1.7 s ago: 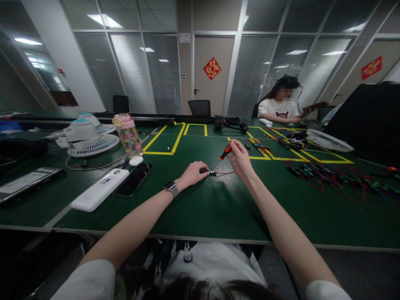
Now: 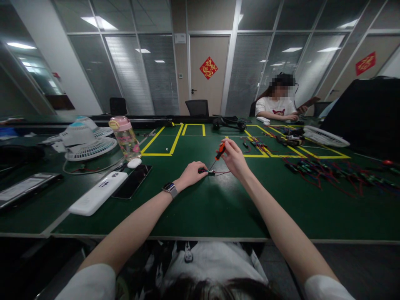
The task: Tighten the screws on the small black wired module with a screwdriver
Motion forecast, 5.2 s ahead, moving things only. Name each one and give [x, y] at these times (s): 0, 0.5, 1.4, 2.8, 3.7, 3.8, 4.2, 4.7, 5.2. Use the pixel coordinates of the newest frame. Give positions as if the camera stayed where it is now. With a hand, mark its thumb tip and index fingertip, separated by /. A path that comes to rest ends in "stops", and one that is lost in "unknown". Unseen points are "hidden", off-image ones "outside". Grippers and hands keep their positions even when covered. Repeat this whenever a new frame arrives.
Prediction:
right hand: [225, 141]/[223, 142] [224, 141]/[220, 141] [224, 143]/[223, 140] [223, 143]/[221, 139] [220, 145]/[214, 142] [221, 144]/[216, 139] [220, 144]/[217, 139] [223, 144]/[224, 141] [224, 143]/[223, 141]

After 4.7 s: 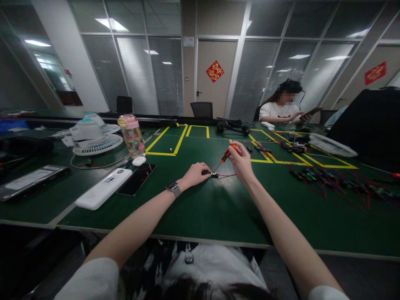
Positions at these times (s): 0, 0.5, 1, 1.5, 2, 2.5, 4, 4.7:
right hand: [228, 147]/[229, 144] [230, 146]/[229, 144] [230, 146]/[230, 144] [231, 146]/[229, 144] [231, 145]/[228, 142] [227, 147]/[227, 144] [215, 150]/[218, 142] [221, 143]/[217, 140]

